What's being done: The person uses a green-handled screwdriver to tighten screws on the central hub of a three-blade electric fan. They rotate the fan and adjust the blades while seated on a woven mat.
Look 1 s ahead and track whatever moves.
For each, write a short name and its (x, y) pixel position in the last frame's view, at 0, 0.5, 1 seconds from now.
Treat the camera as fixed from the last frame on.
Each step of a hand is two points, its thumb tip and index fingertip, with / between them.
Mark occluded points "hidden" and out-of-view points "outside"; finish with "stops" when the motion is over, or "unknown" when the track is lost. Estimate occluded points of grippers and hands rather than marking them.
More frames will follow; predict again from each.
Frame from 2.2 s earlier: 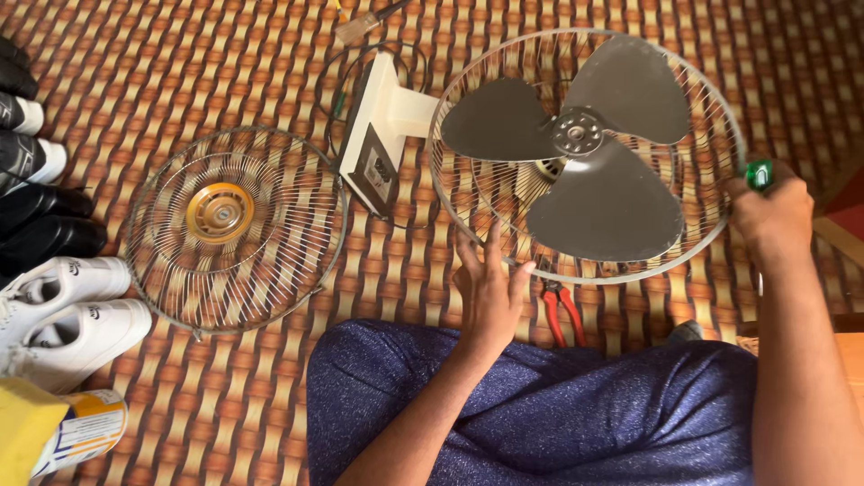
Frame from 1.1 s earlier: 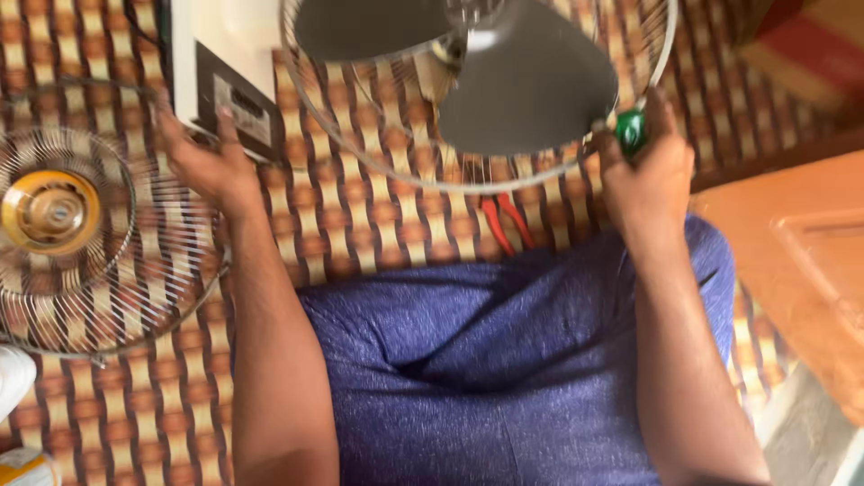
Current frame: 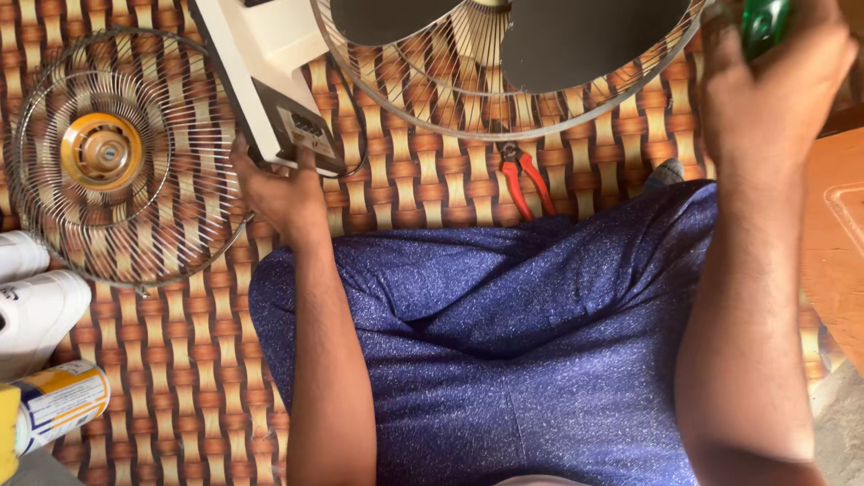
green-handled screwdriver: (763, 24) outside outside
three-blade electric table fan: (473, 27) outside outside
left hand: (309, 146)/(236, 134) (445, 91)/outside (435, 101)/outside
right hand: (741, 41)/(769, 15) outside outside

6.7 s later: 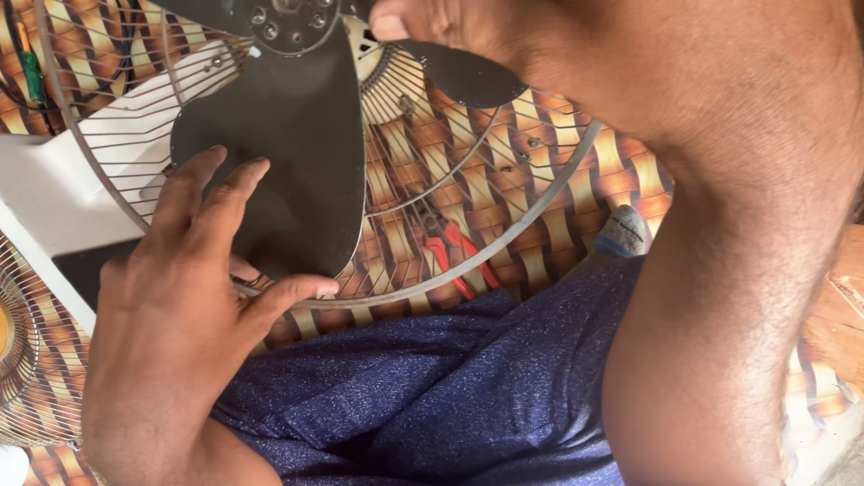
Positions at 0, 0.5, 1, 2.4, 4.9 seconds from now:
green-handled screwdriver: hidden hidden (425, 26) (447, 68) hidden
three-blade electric table fan: (277, 88) (287, 78) (304, 89) (356, 113) (356, 126)
left hand: (331, 286)/(243, 169) (300, 293)/(230, 177) (307, 285)/(234, 174) (302, 277)/(242, 180) (300, 275)/(245, 184)

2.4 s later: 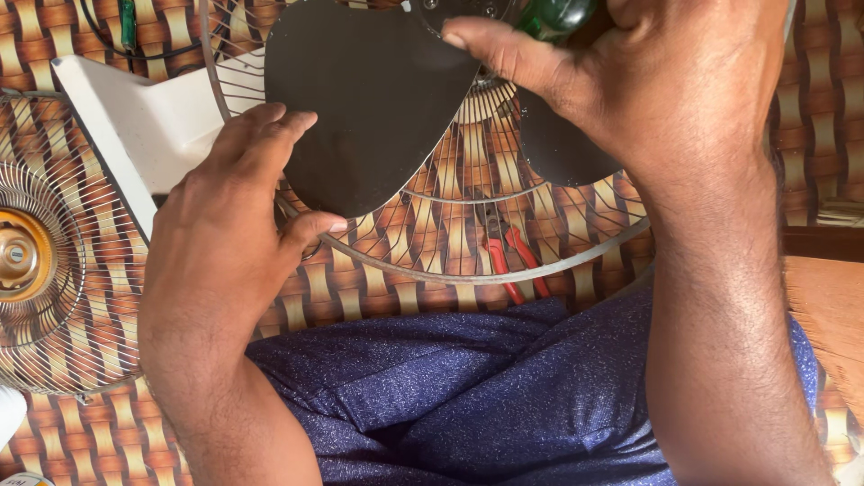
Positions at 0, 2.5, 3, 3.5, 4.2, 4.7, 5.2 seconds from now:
green-handled screwdriver: (551, 16) hidden (501, 53) (529, 28) (518, 24) (524, 13) (511, 34)

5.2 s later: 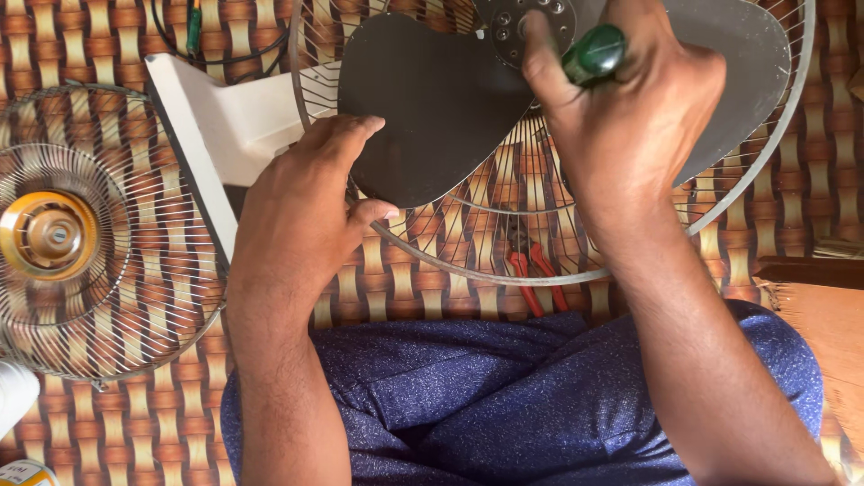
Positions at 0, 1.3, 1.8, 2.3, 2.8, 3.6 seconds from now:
green-handled screwdriver: (591, 57) (620, 45) (592, 14) (581, 30) (565, 56) (551, 79)
left hand: (399, 213)/(376, 117) (393, 213)/(371, 115) (395, 218)/(376, 117) (396, 215)/(375, 121) (394, 214)/(375, 126) (387, 212)/(380, 139)
right hand: (536, 30)/(592, 62) (575, 26)/(628, 26) (561, 25)/outside outside/(551, 31) outside/(583, 21) outside/(561, 48)

